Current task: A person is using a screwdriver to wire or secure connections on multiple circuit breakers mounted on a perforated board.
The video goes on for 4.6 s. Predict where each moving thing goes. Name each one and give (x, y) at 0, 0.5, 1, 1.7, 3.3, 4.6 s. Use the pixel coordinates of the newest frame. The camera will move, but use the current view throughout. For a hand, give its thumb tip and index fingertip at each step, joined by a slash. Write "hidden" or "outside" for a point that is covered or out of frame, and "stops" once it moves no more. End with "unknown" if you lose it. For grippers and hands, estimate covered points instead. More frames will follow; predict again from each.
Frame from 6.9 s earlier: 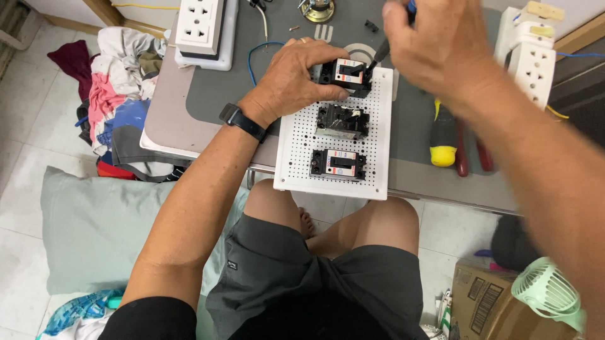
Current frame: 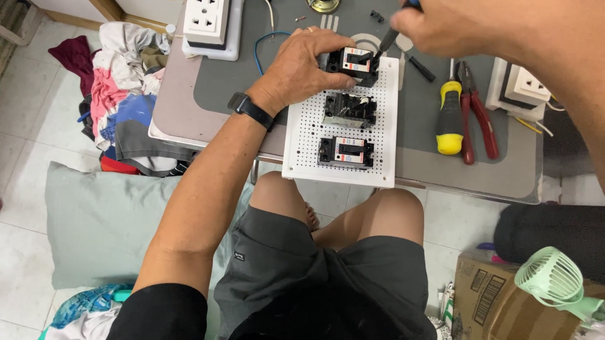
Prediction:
blue and black handled screwdriver: hidden (403, 23) (403, 25) (401, 19) hidden (352, 14)
left hand: (354, 82)/(356, 51) (353, 83)/(354, 48) (349, 82)/(350, 48) (349, 81)/(353, 56) (349, 78)/(345, 55) (341, 80)/(338, 65)

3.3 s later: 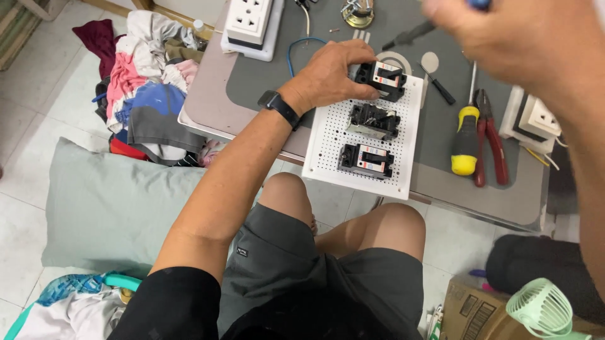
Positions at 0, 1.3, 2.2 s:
left hand: (378, 95)/(376, 73) (370, 95)/(369, 81) (371, 95)/(364, 81)

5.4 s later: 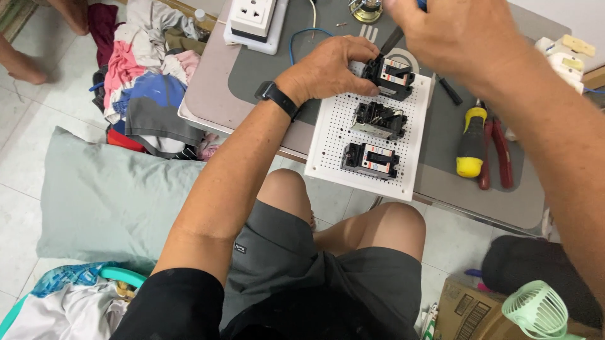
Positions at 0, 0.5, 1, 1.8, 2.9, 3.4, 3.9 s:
left hand: (378, 93)/(377, 80) (383, 92)/(381, 67) (380, 94)/(375, 69) (379, 92)/(380, 80) (379, 92)/(379, 79) (379, 92)/(376, 81) (378, 93)/(381, 76)

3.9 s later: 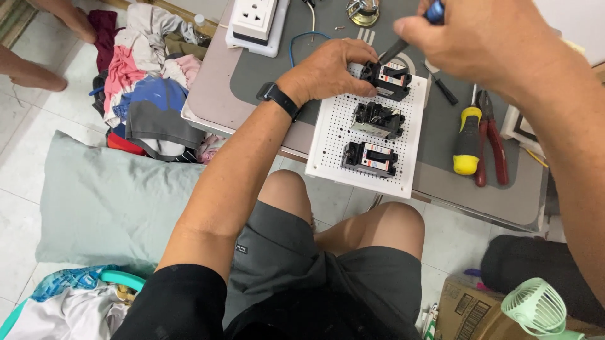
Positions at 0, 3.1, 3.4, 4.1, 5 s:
blue and black handled screwdriver: (411, 36) hidden (402, 46) stops

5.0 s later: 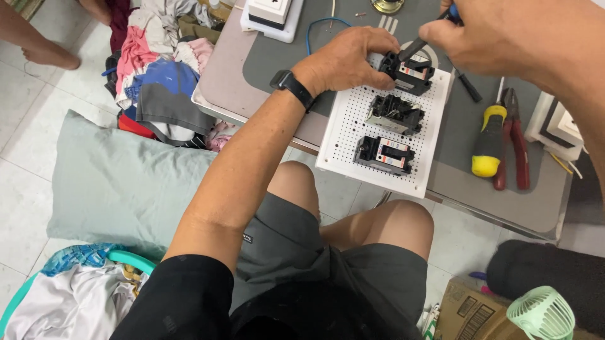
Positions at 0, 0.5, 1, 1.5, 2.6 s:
blue and black handled screwdriver: (430, 34) (419, 36) (432, 33) (440, 34) (550, 70)
left hand: (393, 86)/(396, 69) (394, 87)/(393, 73) (395, 84)/(393, 67) (403, 87)/(380, 62) (400, 84)/(400, 54)
right hand: (437, 22)/(474, 39) (428, 24)/(438, 43) (431, 28)/(458, 38) (441, 33)/(477, 41) (556, 76)/(544, 68)

